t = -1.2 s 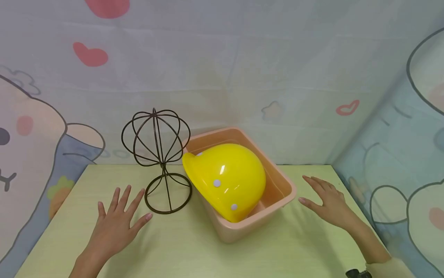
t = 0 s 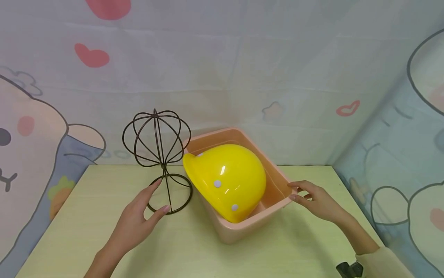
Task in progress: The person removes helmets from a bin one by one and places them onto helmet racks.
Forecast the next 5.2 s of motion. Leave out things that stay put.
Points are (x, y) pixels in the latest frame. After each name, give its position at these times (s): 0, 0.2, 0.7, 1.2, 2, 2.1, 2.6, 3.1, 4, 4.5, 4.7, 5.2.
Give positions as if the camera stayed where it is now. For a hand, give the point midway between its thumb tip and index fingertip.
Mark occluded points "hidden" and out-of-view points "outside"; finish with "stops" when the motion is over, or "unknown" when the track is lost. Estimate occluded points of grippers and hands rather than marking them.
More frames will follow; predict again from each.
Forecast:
left hand: (168, 189) (176, 186) (196, 179) (201, 178) (203, 177) (203, 177) stops

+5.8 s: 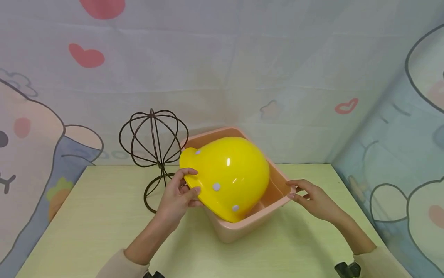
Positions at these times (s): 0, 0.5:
yellow hard hat: (228, 178) (231, 162)

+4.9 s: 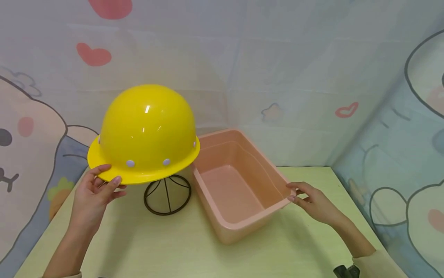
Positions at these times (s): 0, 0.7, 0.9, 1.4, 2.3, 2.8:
left hand: (122, 171) (126, 174) (131, 175) (129, 176) (124, 179) (122, 182)

